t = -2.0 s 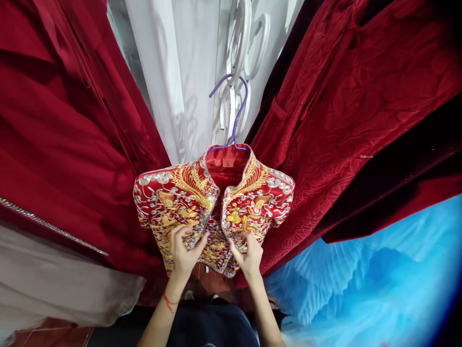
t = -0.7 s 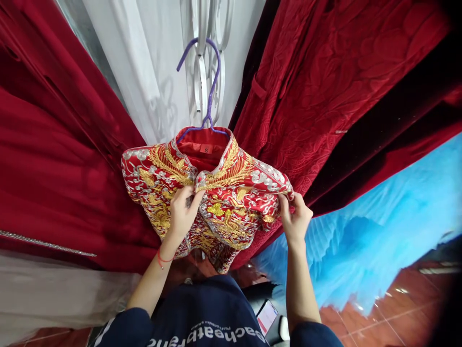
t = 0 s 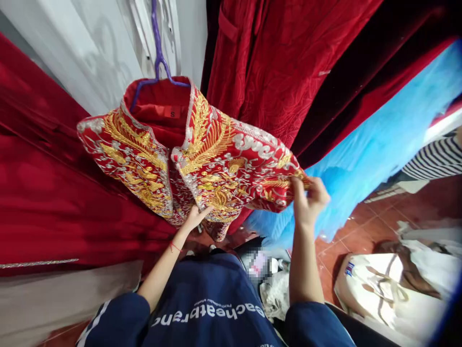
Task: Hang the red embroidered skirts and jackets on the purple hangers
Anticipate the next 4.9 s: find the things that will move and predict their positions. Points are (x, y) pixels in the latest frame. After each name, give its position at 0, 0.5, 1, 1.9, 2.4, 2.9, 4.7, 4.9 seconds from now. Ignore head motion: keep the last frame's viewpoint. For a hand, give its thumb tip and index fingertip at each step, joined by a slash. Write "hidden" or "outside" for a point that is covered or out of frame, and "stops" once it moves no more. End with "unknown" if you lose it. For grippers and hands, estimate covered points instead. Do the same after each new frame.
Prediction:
red and gold embroidered jacket: (184, 169) (183, 167) (197, 162) (192, 157) (186, 160) (183, 172) (191, 169) (191, 170)
left hand: (215, 208)/(214, 204) (203, 208)/(202, 205) (167, 219)/(167, 216) (201, 232)/(200, 227) (199, 239)/(196, 240) (205, 255)/(201, 247) stops
right hand: (292, 179)/(292, 184) (269, 181)/(276, 183) (210, 218)/(210, 223) (206, 231)/(207, 227) (210, 240)/(215, 242) (210, 258)/(213, 255) (208, 253)/(209, 247) unknown

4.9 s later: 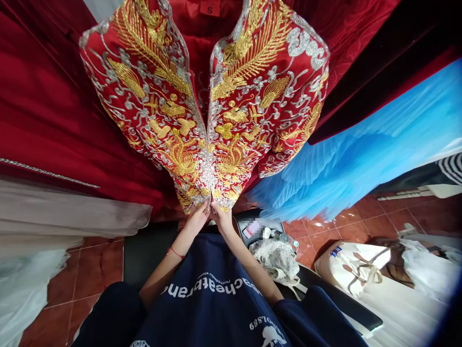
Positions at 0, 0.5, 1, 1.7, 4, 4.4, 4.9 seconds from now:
left hand: (207, 202)/(206, 195) (207, 202)/(205, 197) (207, 203)/(205, 201) (207, 205)/(206, 201) (215, 187)/(207, 188) (79, 104)/(70, 87) (65, 84)/(60, 116)

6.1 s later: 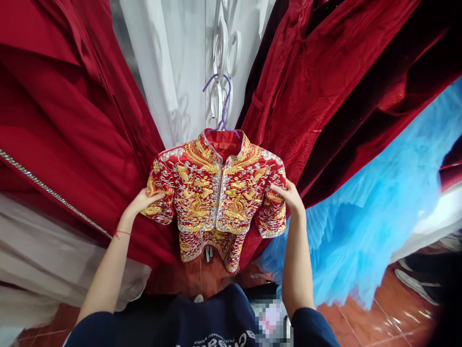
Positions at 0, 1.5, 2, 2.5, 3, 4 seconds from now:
left hand: (166, 193)/(165, 189) (177, 144)/(171, 150) (178, 155)/(172, 152) (168, 157)/(160, 164) (164, 175)/(159, 171) (202, 186)/(188, 170)
right hand: (269, 183)/(269, 178) (259, 149)/(264, 160) (260, 158)/(264, 153) (274, 164)/(271, 169) (271, 191)/(273, 189) (236, 191)/(243, 176)

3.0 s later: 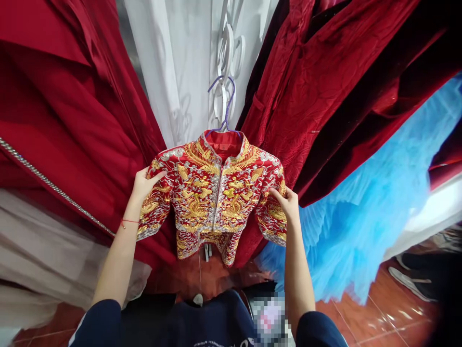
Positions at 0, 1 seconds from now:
left hand: (167, 174)/(162, 170) (204, 186)/(191, 170)
right hand: (271, 190)/(273, 189) (237, 190)/(244, 176)

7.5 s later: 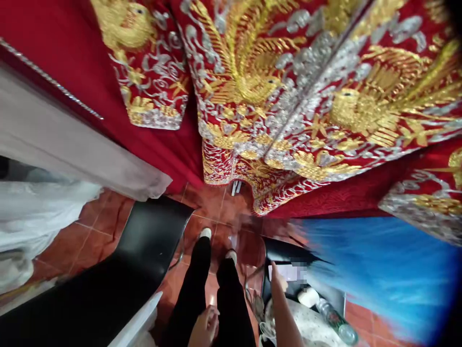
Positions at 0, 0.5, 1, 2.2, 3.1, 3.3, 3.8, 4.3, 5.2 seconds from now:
smartphone with lit screen: hidden (173, 229) (159, 219) stops

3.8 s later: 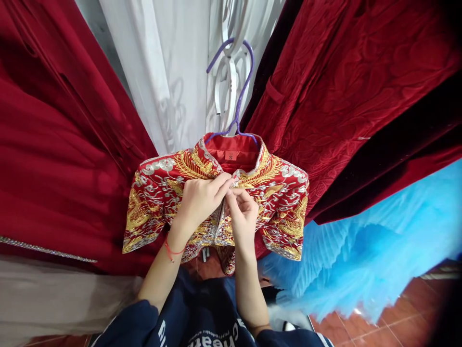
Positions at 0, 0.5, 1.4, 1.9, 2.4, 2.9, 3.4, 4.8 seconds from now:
red and gold embroidered jacket: (220, 200) (220, 199) (218, 202) (217, 198) (214, 197) (217, 198) (223, 201) (237, 184)
left hand: (231, 180)/(227, 179) (228, 184)/(226, 183) (216, 215)/(212, 221) (214, 220)/(212, 231) (211, 226)/(209, 239) (181, 235)/(177, 247) (173, 207)/(129, 189) (155, 156)/(156, 150)
right hand: (227, 189)/(224, 195) (225, 193)/(224, 202) (216, 226)/(216, 234) (213, 233)/(214, 239) (211, 244)/(210, 252) (233, 246)/(235, 252) (308, 218)/(315, 213) unknown

